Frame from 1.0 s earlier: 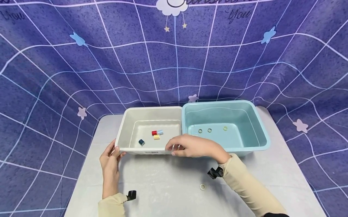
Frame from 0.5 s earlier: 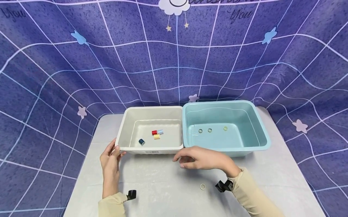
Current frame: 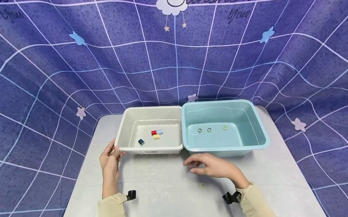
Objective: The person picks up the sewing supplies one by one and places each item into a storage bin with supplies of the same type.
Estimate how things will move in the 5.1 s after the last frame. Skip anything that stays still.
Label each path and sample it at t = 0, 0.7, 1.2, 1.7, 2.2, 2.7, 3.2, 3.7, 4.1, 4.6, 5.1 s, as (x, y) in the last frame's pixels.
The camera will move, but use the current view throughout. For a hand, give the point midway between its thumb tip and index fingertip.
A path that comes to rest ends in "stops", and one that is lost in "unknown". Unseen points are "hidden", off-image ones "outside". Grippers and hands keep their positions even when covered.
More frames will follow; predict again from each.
small gold thimble ring: (202, 186) (202, 186) (202, 186) (202, 185) (202, 184) (204, 176) (204, 166) (205, 150) (208, 133) (212, 120) (212, 110)
right hand: (184, 168) (198, 178) (198, 185) (197, 187) (197, 186) (199, 178) (200, 168) (200, 152) (205, 136) (208, 122) (208, 112)

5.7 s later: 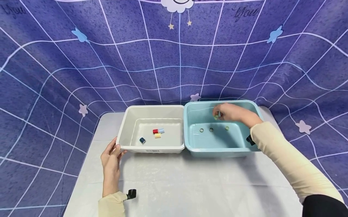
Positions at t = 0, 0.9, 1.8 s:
small gold thimble ring: (216, 117) (217, 125) hidden
right hand: (213, 119) (215, 129) unknown

